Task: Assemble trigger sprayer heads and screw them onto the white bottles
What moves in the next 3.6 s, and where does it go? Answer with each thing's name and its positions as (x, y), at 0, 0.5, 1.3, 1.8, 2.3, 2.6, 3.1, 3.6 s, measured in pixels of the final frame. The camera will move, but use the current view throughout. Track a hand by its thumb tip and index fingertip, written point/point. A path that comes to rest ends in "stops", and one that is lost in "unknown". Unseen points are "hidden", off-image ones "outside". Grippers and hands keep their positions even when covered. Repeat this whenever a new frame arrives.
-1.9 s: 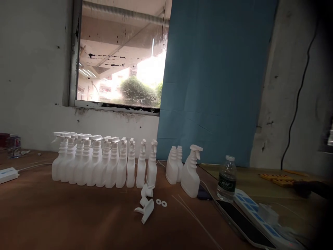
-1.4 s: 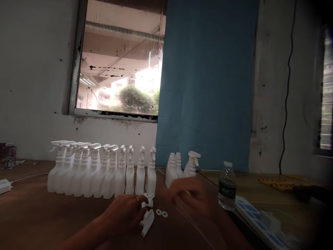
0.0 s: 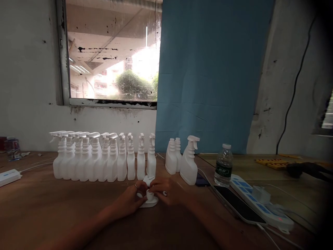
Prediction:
thin translucent dip tube: (194, 204) (194, 204) (194, 204) (186, 201) (166, 160) (157, 166) (156, 168) (156, 169)
left hand: (146, 198)/(147, 191) (148, 210)/(149, 198) (149, 208)/(150, 196) (149, 210)/(152, 198) (152, 212)/(154, 196) (151, 212)/(156, 196) (151, 212)/(155, 196) (152, 212)/(157, 199)
right hand: (155, 193)/(149, 194) (154, 201)/(152, 199) unknown

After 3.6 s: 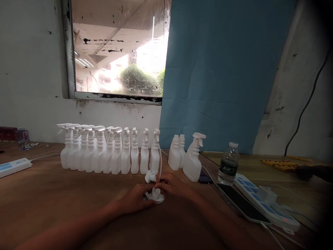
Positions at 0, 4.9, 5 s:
white trigger sprayer head: (156, 197) hidden (284, 109)
thin translucent dip tube: (160, 164) hidden (215, 156)
white plastic bottle: (174, 155) (143, 187) (142, 186)
left hand: (155, 204)/(161, 193) (160, 180)/(167, 174) (158, 178)/(165, 172)

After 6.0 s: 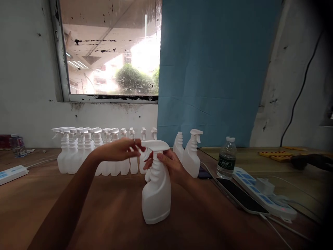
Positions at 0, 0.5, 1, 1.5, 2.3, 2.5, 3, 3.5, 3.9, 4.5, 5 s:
white trigger sprayer head: (156, 148) (158, 150) (160, 148) (159, 148) (159, 149) (158, 149) (157, 150) (158, 150) (158, 150) (170, 150) (170, 150)
white plastic bottle: (157, 194) (157, 194) (156, 191) (155, 191) (155, 191) (154, 191) (154, 192) (154, 192) (155, 192) (167, 194) (169, 197)
left hand: (143, 156)/(146, 153) (155, 146)/(152, 146) (156, 143)/(155, 145) (155, 142)/(155, 144) (155, 143)/(152, 146) (155, 144)/(152, 147) (154, 144)/(152, 147) (155, 144)/(152, 148) (156, 146)/(153, 149) (149, 156)/(149, 158) (150, 188)/(155, 173)
right hand: (158, 154)/(152, 156) (162, 156)/(156, 155) (163, 154)/(158, 152) (162, 154)/(157, 151) (157, 157)/(156, 150) (159, 155)/(158, 149) (159, 155)/(155, 152) (155, 157)/(155, 154) (156, 157)/(155, 157) (158, 159)/(165, 163) (162, 166)/(168, 156)

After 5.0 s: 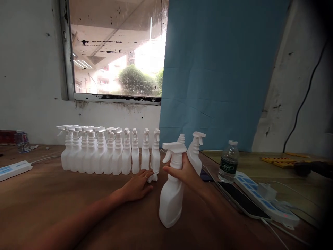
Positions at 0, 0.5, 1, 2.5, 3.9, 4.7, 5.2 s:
white trigger sprayer head: (175, 151) (184, 135) (166, 134) (161, 135) stops
white trigger sprayer head: (153, 177) (152, 182) (154, 181) (154, 184) (155, 188) stops
white ring gasket: hidden (169, 187) (169, 187) (169, 187) (153, 181) hidden hidden
white plastic bottle: (172, 197) (175, 165) (164, 158) (160, 159) stops
left hand: (152, 188)/(157, 173) (151, 191)/(155, 180) (152, 183)/(153, 180) (152, 188)/(155, 177) (156, 191)/(157, 182) (154, 190)/(153, 188) (152, 191)/(155, 184)
right hand: (165, 167)/(171, 157) (176, 146)/(181, 142) (163, 142)/(165, 138) (158, 142)/(162, 141) (157, 184)/(152, 184) (157, 187)/(154, 187) (192, 183)/(191, 180)

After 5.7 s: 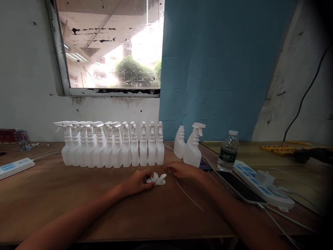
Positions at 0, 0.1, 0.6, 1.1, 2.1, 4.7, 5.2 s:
thin translucent dip tube: (183, 190) (183, 189) (160, 193) (173, 143) (156, 153) hidden hidden
white plastic bottle: (160, 151) (160, 151) (160, 151) (160, 151) (160, 151) (143, 173) (143, 172)
left hand: (154, 184)/(153, 180) (154, 184)/(152, 181) (153, 183)/(155, 176) (155, 185)/(157, 179) (154, 184)/(157, 175) (164, 170)/(174, 154) (163, 180)/(179, 162)
right hand: (175, 174)/(167, 174) (174, 174)/(164, 175) (172, 177)/(169, 178) (164, 155)/(165, 156) (152, 171)/(157, 172) unknown

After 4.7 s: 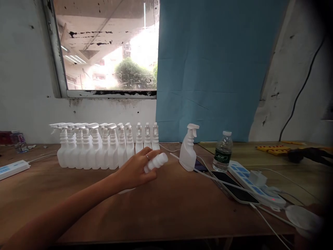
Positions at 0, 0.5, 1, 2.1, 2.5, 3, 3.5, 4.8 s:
white plastic bottle: (136, 174) (136, 173) (149, 176) (148, 176) (147, 176) (148, 176) (147, 177) (149, 180)
left hand: (155, 170)/(165, 155) (155, 181)/(170, 163) (154, 161)/(161, 160) (148, 135)/(148, 135) (147, 136)/(146, 136) (148, 137)/(147, 137) (148, 137)/(146, 138) (146, 138)/(150, 137)

